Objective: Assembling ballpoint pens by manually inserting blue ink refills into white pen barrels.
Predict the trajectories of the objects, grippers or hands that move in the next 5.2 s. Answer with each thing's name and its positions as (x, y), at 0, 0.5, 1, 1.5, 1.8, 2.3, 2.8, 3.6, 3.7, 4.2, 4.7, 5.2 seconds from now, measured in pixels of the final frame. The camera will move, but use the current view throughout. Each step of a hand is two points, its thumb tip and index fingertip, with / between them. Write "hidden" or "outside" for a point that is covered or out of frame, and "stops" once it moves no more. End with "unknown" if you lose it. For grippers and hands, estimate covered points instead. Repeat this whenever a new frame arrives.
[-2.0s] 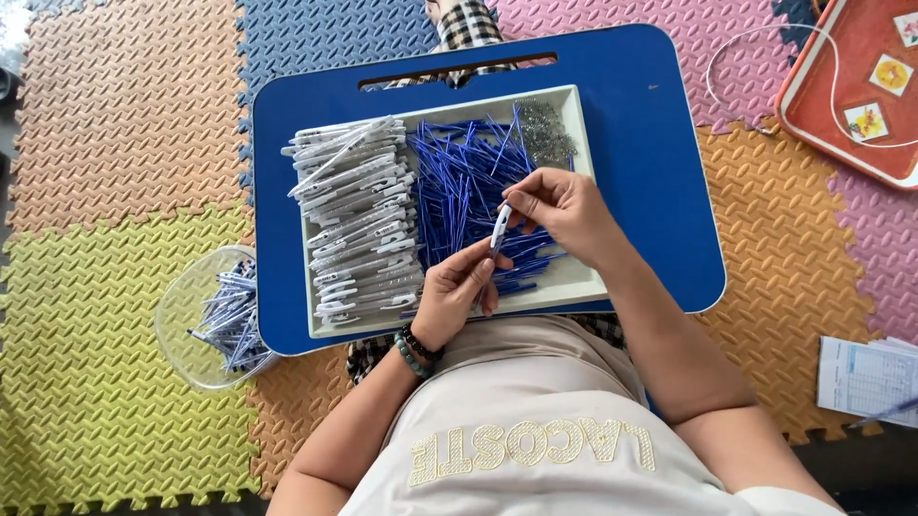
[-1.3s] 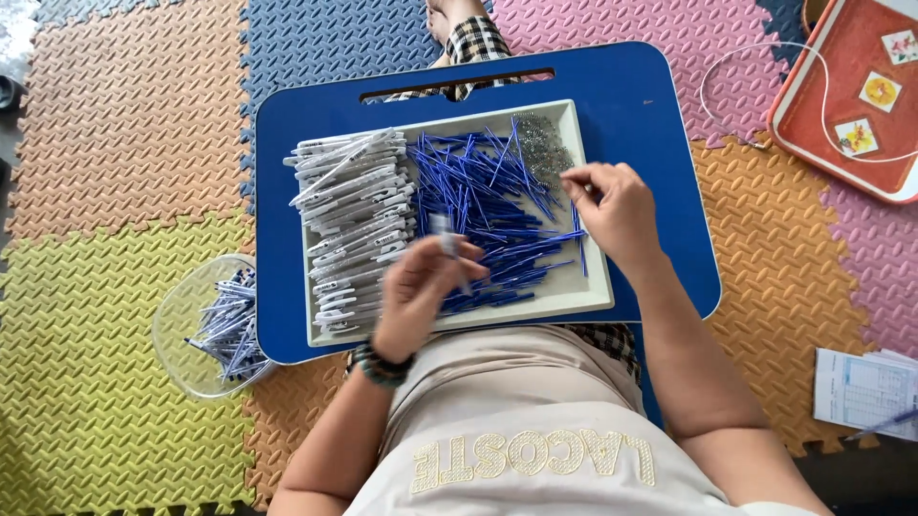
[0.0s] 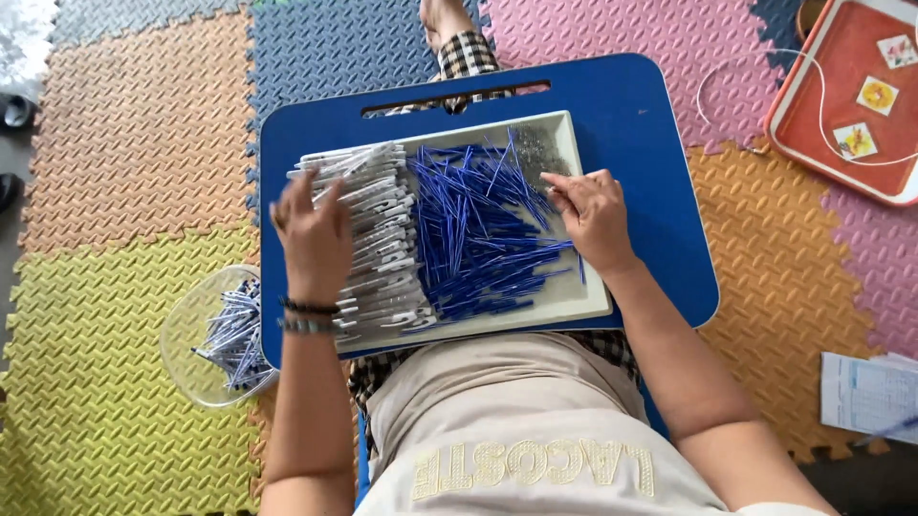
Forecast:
white pen barrel: hidden (323, 170) (315, 166) (484, 287) (497, 298) (491, 287) (494, 274) (484, 264) (481, 263) (470, 252) (463, 250) (471, 250)
left hand: (341, 201)/(344, 180) (359, 177)/(355, 166) (352, 173)/(353, 166) (486, 293)/(487, 282) (507, 302)/(511, 279) (502, 295)/(510, 277) (492, 290)/(497, 257) (484, 283)/(484, 248) (481, 282)/(482, 247) (471, 276)/(468, 238) stops
right hand: (547, 193)/(540, 177) (545, 189)/(540, 183) (547, 188)/(541, 181) (548, 186)/(544, 180) (544, 186)/(543, 178) (550, 186)/(547, 179) (500, 228)/(501, 208) (502, 244)/(498, 242) (537, 198)/(534, 201) (552, 197)/(555, 195) (512, 167)/(511, 154) (517, 188)/(512, 154)

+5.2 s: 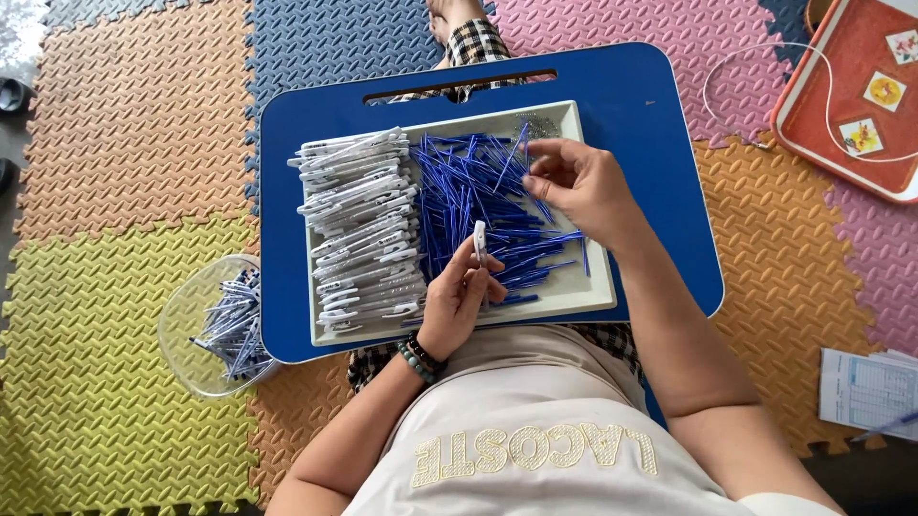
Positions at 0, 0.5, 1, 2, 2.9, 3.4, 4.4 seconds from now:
blue ink refill: (516, 161) (509, 174) (487, 214) hidden hidden hidden hidden
blue pen insert: hidden hidden hidden (518, 205) (500, 209) (496, 215) (498, 220)
right hand: (530, 185)/(525, 149) (505, 197)/(502, 145) (494, 209)/(472, 188) (528, 217)/(524, 212) (496, 208)/(497, 188) (500, 199)/(493, 187) (503, 217)/(497, 214)

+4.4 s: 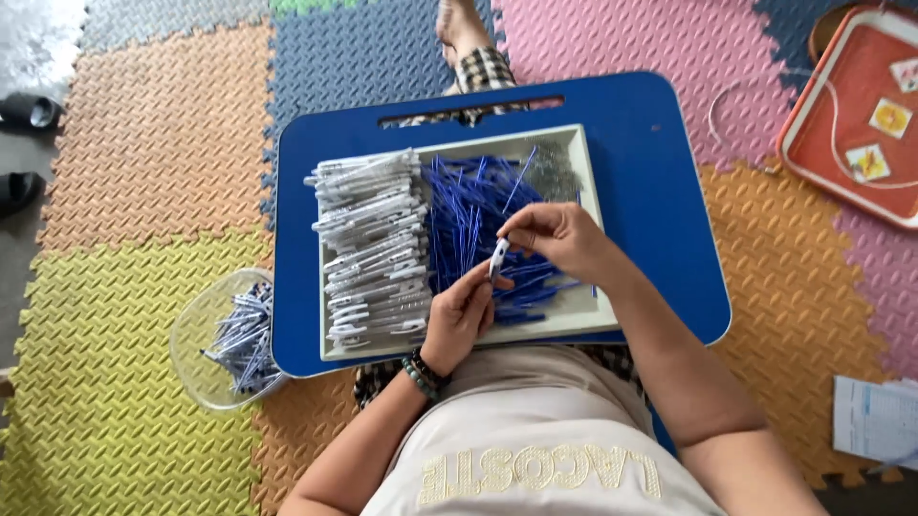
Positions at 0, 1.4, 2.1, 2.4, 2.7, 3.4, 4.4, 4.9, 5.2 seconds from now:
white pen barrel: hidden hidden (371, 260) (432, 260) (446, 268) (425, 266) (517, 219) (508, 213) (509, 216)
left hand: (481, 286)/(494, 258) (300, 264)/(305, 252) (373, 262)/(376, 255) (425, 254)/(397, 213) (427, 252)/(419, 237) (455, 277)/(459, 287) (530, 251)/(521, 253) (528, 249)/(525, 246) (522, 252)/(511, 216)
right hand: (509, 235)/(503, 233) (553, 208)/(556, 208) (548, 213)/(555, 214) (539, 209)/(552, 204) (543, 211)/(550, 208) (559, 187)/(561, 206) (532, 213)/(540, 251) (546, 199)/(552, 249) (552, 197)/(558, 204)

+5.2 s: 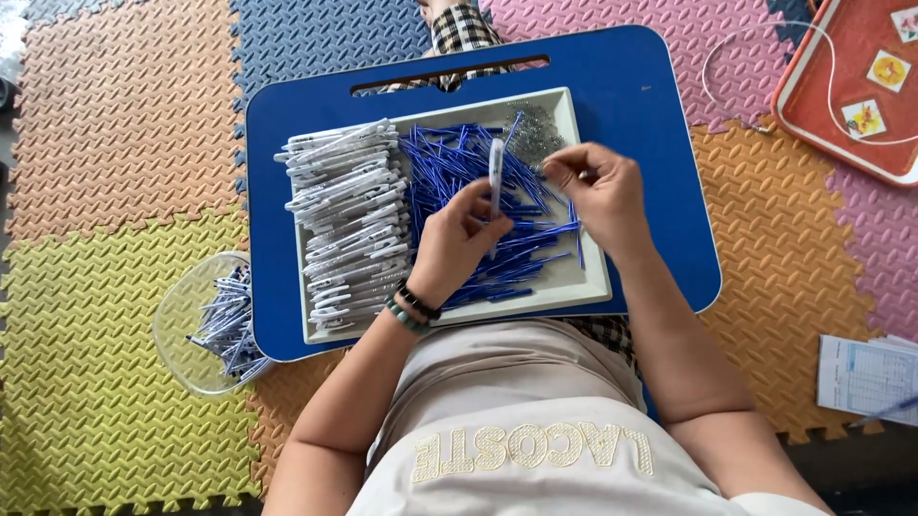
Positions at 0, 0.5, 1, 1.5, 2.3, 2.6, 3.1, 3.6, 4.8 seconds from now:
white pen barrel: (495, 186) (497, 226) (488, 244) (422, 242) (459, 241) (473, 249) (479, 246) (454, 248) (482, 229)
blue ink refill: hidden hidden hidden (505, 152) (484, 205) hidden hidden hidden hidden
left hand: (509, 225)/(498, 187) (496, 265)/(491, 229) (485, 279)/(481, 246) (423, 256)/(435, 228) (451, 268)/(458, 243) (462, 279)/(474, 253) (466, 273)/(480, 245) (461, 267)/(466, 242) (483, 259)/(487, 229)
right hand: (539, 165)/(546, 172) (520, 188)/(521, 185) (508, 211)/(505, 202) (505, 154)/(501, 163) (496, 191)/(493, 197) (504, 203)/(501, 207) (483, 235)/(453, 212) (486, 209)/(504, 207) (495, 178)/(511, 137)

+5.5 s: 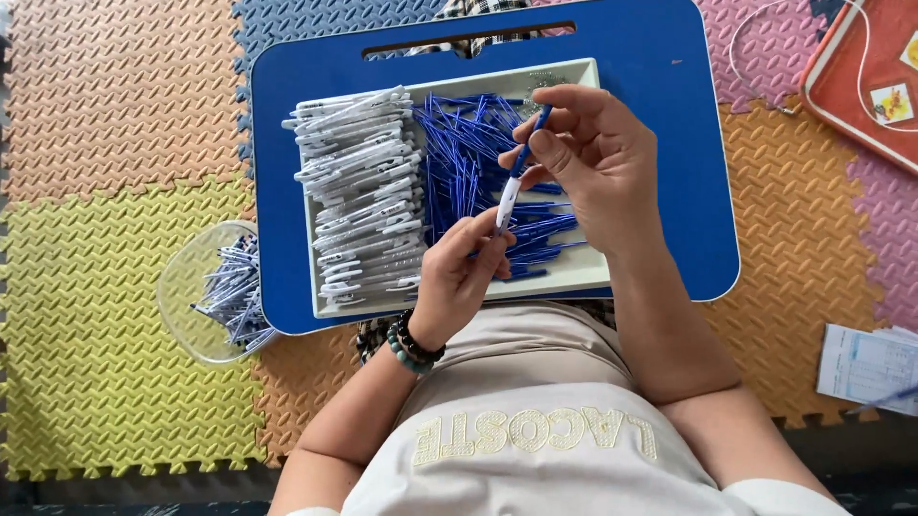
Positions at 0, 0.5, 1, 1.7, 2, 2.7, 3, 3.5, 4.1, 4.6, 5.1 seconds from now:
white pen barrel: (503, 215) (502, 216) (499, 217) (492, 210) (493, 212) (501, 211) (499, 209) (493, 206) (492, 205) (175, 247) (223, 249)
blue pen insert: (529, 143) (527, 145) (518, 157) (557, 119) (518, 174) (531, 152) (527, 161) (516, 162) (512, 169) hidden hidden
left hand: (503, 246)/(508, 214) (499, 249)/(506, 213) (492, 246)/(497, 206) (484, 242)/(488, 207) (483, 237)/(490, 202) (492, 238)/(499, 205) (487, 238)/(495, 207) (478, 235)/(486, 206) (474, 239)/(484, 214) (185, 267)/(179, 261) (233, 226)/(216, 209)
right hand: (535, 146)/(542, 99) (535, 145)/(539, 100) (520, 148)/(519, 118) (561, 117)/(556, 111) (526, 172)/(513, 165) (534, 141)/(537, 110) (538, 134)/(541, 125) (530, 148)/(526, 150) (521, 163)/(516, 164) (586, 141)/(588, 140) (563, 151)/(566, 139)

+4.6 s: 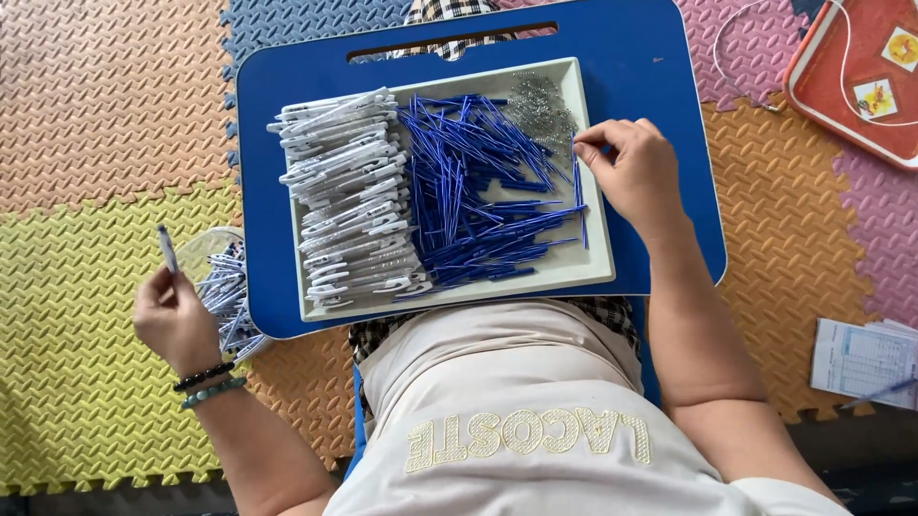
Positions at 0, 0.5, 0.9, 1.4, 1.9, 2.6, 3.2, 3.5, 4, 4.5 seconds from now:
white pen barrel: (169, 254) (219, 256) hidden hidden hidden hidden hidden hidden hidden hidden
white pen barrel: hidden hidden hidden (316, 175) (294, 193) (485, 221) (494, 224) (480, 221) (471, 220) (488, 222)
blue ink refill: hidden hidden hidden hidden hidden hidden hidden hidden (562, 201) (596, 163)
left hand: (179, 275)/(173, 268) (228, 233)/(211, 216) (310, 176)/(314, 150) (319, 175)/(317, 162) (301, 188)/(288, 179) (490, 242)/(491, 206) (496, 245)/(498, 210) (488, 240)/(490, 208) (483, 240)/(484, 211) (491, 246)/(489, 214)
right hand: (579, 147)/(580, 146) (556, 157)/(558, 144) (561, 151)/(561, 151) (555, 152)/(556, 140) (573, 164)/(573, 161) (534, 159)/(538, 136) (498, 205)/(492, 197) (589, 167)/(590, 161) (572, 198)/(571, 196) (610, 137)/(608, 146)

